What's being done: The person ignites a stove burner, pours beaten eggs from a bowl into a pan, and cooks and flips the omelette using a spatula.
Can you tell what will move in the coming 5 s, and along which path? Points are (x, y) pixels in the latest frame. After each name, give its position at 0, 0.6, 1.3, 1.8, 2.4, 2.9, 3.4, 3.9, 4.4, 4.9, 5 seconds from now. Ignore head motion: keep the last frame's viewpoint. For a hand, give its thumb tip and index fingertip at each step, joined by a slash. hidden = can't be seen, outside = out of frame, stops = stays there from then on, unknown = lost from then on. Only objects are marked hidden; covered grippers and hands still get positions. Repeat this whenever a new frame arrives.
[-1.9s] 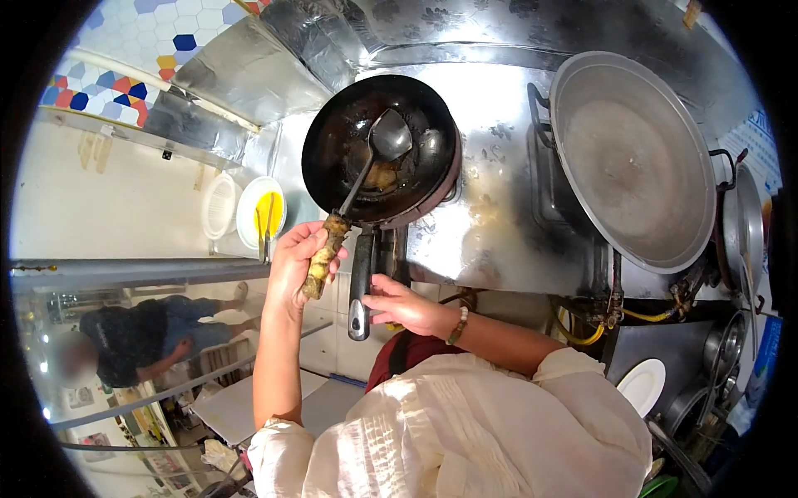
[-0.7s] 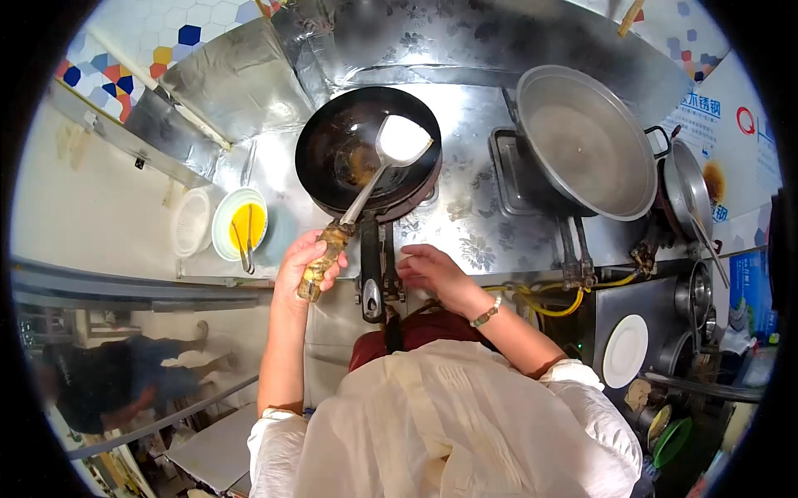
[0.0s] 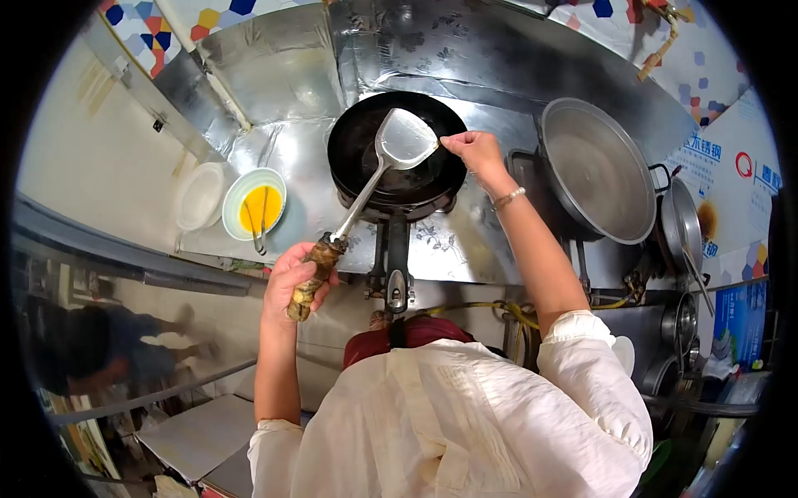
metal spatula with wrapped handle: (359, 207) (351, 199) (360, 184) (381, 185) (378, 192) (378, 192) (368, 192) (371, 192) (369, 197) (364, 192) (375, 202)
left hand: (310, 263)/(324, 250) (320, 249)/(325, 240) (353, 226)/(346, 216) (379, 232)/(362, 203) (344, 256)/(319, 228) (361, 230)/(338, 209) (365, 245)/(356, 218) (370, 238)/(364, 212) (367, 245)/(360, 218) (360, 240)/(354, 216) (364, 248)/(359, 223)
right hand: (442, 141)/(449, 146) (434, 128)/(426, 132) (579, 229)/(493, 236) (604, 181)/(605, 59) (531, 136)/(544, 53) (656, 108)/(661, 49) (571, 175)/(576, 128) (422, 249)/(408, 258) (380, 246)/(374, 259) stops

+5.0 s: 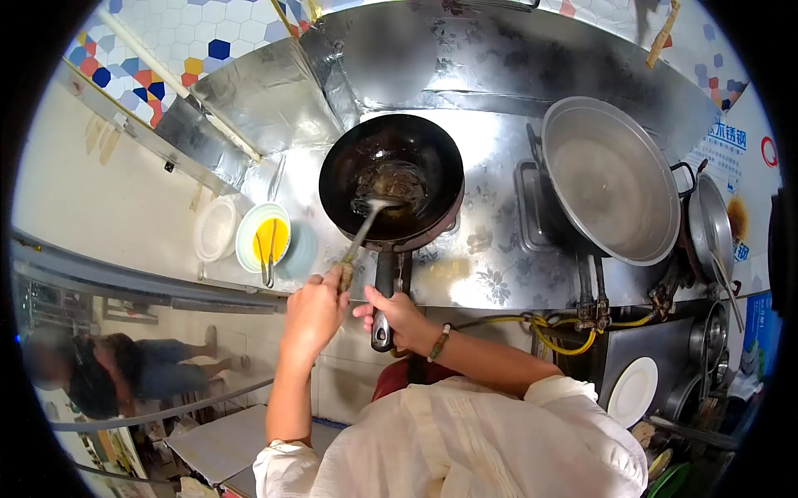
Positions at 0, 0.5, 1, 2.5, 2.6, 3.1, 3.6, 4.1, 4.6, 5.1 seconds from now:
left hand: (344, 293)/(338, 268) (343, 299)/(339, 272) (350, 277)/(342, 254) (348, 279)/(335, 257) (348, 279)/(335, 257) (350, 280)/(337, 258) (343, 289)/(331, 265) (343, 298)/(339, 276) (343, 298)/(335, 276) (320, 293)/(315, 276)
right hand: (368, 286)/(365, 298) (426, 283)/(411, 296) (473, 304)/(404, 305) outside (594, 492)/outside (634, 479)/outside (545, 355)/(486, 354) (458, 313)/(459, 316) (402, 304)/(391, 308) (359, 293)/(364, 297)

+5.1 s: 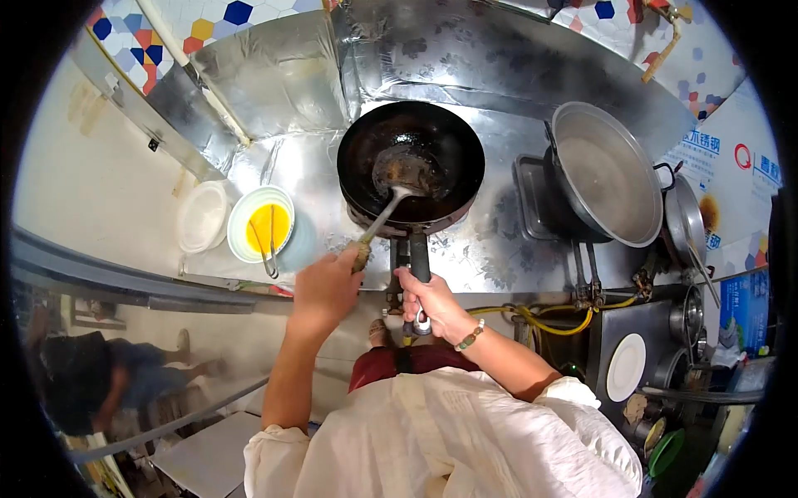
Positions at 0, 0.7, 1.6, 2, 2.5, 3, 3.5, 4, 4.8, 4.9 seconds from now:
metal spatula with wrapped handle: (377, 225) (378, 206) (383, 217) (383, 217) (383, 217) (383, 217) hidden hidden hidden hidden
left hand: (359, 274)/(353, 256) (359, 250)/(354, 232) (326, 387)/(306, 374) (336, 412)/(322, 403) (292, 412)/(274, 399) (301, 442)/(289, 439) outside outside outside outside
right hand: (400, 273)/(401, 278) (402, 268)/(391, 274) (439, 264)/(407, 287) (398, 320)/(400, 339) (304, 397)/(306, 399) (320, 460)/(312, 458) outside outside outside outside

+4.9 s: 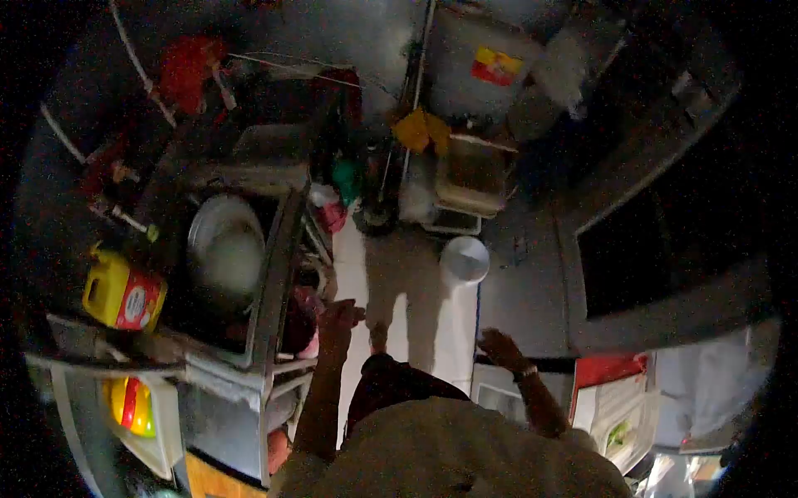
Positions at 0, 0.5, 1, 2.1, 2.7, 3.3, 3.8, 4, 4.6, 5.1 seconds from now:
large plastic bottle of cooking oil: hidden hidden hidden hidden hidden hidden (348, 163) (331, 204) outside outside
left hand: (350, 309)/(353, 304) (370, 142)/(375, 148) (391, 89)/(395, 95) (379, 119)/(381, 125) (366, 122)/(367, 128) (397, 172)/(395, 178) (381, 176)/(377, 183) (344, 197)/(342, 205) outside outside
right hand: (475, 348)/(478, 337) (511, 338)/(508, 340) (530, 265)/(526, 277) (511, 226)/(510, 238) (524, 280)/(516, 296) (512, 305)/(508, 317) (469, 236)/(465, 241) (415, 206)/(415, 211) (334, 456)/(336, 453) outside

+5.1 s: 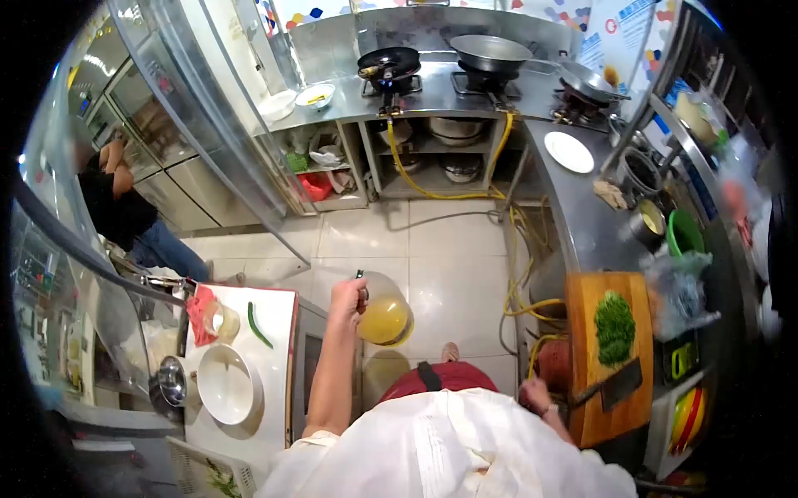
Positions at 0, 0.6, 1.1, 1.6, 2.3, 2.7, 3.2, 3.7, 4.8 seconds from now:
metal tongs: (317, 100) (317, 100) (317, 100) (317, 100) (317, 100) (317, 100) (317, 100) (317, 100) (326, 86)
large plastic bottle of cooking oil: (382, 317) (347, 276) stops
left hand: (368, 275)/(366, 284) (327, 244)/(326, 247) (341, 266)/(341, 268) (338, 112)/(332, 112) (370, 66)/(370, 59) (377, 63)/(379, 59) (341, 64)/(344, 59) (307, 75)/(305, 75) (323, 89)/(319, 91)
right hand: (527, 379)/(526, 386) (488, 230)/(491, 236) (468, 204)/(473, 209) (419, 135)/(420, 145) (397, 66)/(388, 69) (397, 67)/(387, 71) (398, 82)/(385, 87) (346, 92)/(344, 98) (336, 92)/(338, 96)

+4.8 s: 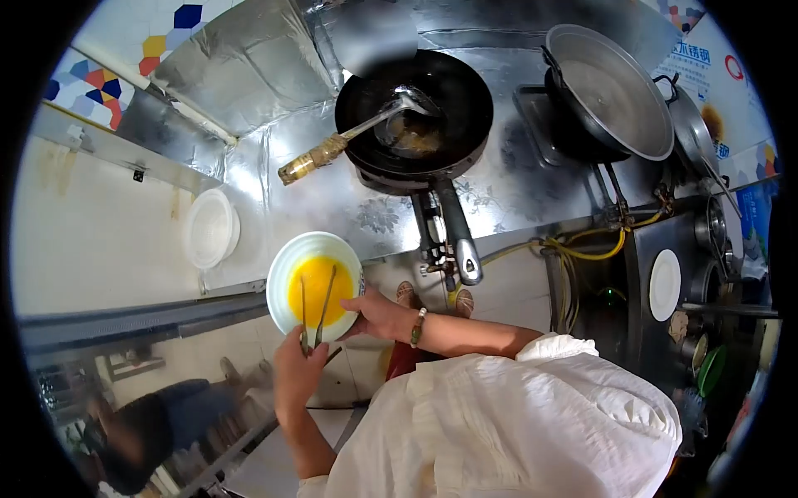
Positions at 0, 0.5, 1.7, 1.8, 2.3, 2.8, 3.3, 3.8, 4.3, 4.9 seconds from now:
metal spatula with wrapped handle: (350, 136) (350, 136) (355, 117) (355, 119) stops
pale bowl of beaten eggs: (315, 286) (447, 237) (549, 171) (547, 170) (539, 165) (528, 144) (482, 109) (448, 96) (453, 83) (466, 90)
metal tongs: (313, 314) (525, 197) (525, 197) (525, 197) (525, 197) (502, 180) (433, 151) (401, 132) (399, 124) (404, 120)
left hand: (320, 346)/(304, 327) (350, 312)/(320, 269) (322, 144)/(312, 117) (323, 145)/(311, 116) (434, 174)/(411, 133) (494, 216)/(479, 191) (415, 185)/(417, 166) (381, 164)/(382, 145) (379, 155)/(381, 136) (374, 156)/(376, 133)
right hand: (338, 300)/(335, 280) (497, 264)/(461, 240) (586, 212)/(567, 196) (584, 211)/(564, 195) (577, 193)/(550, 180) (570, 156)/(538, 149) (527, 113)/(509, 113) (492, 93)/(480, 96) (497, 79)/(484, 80) (518, 86)/(490, 95)

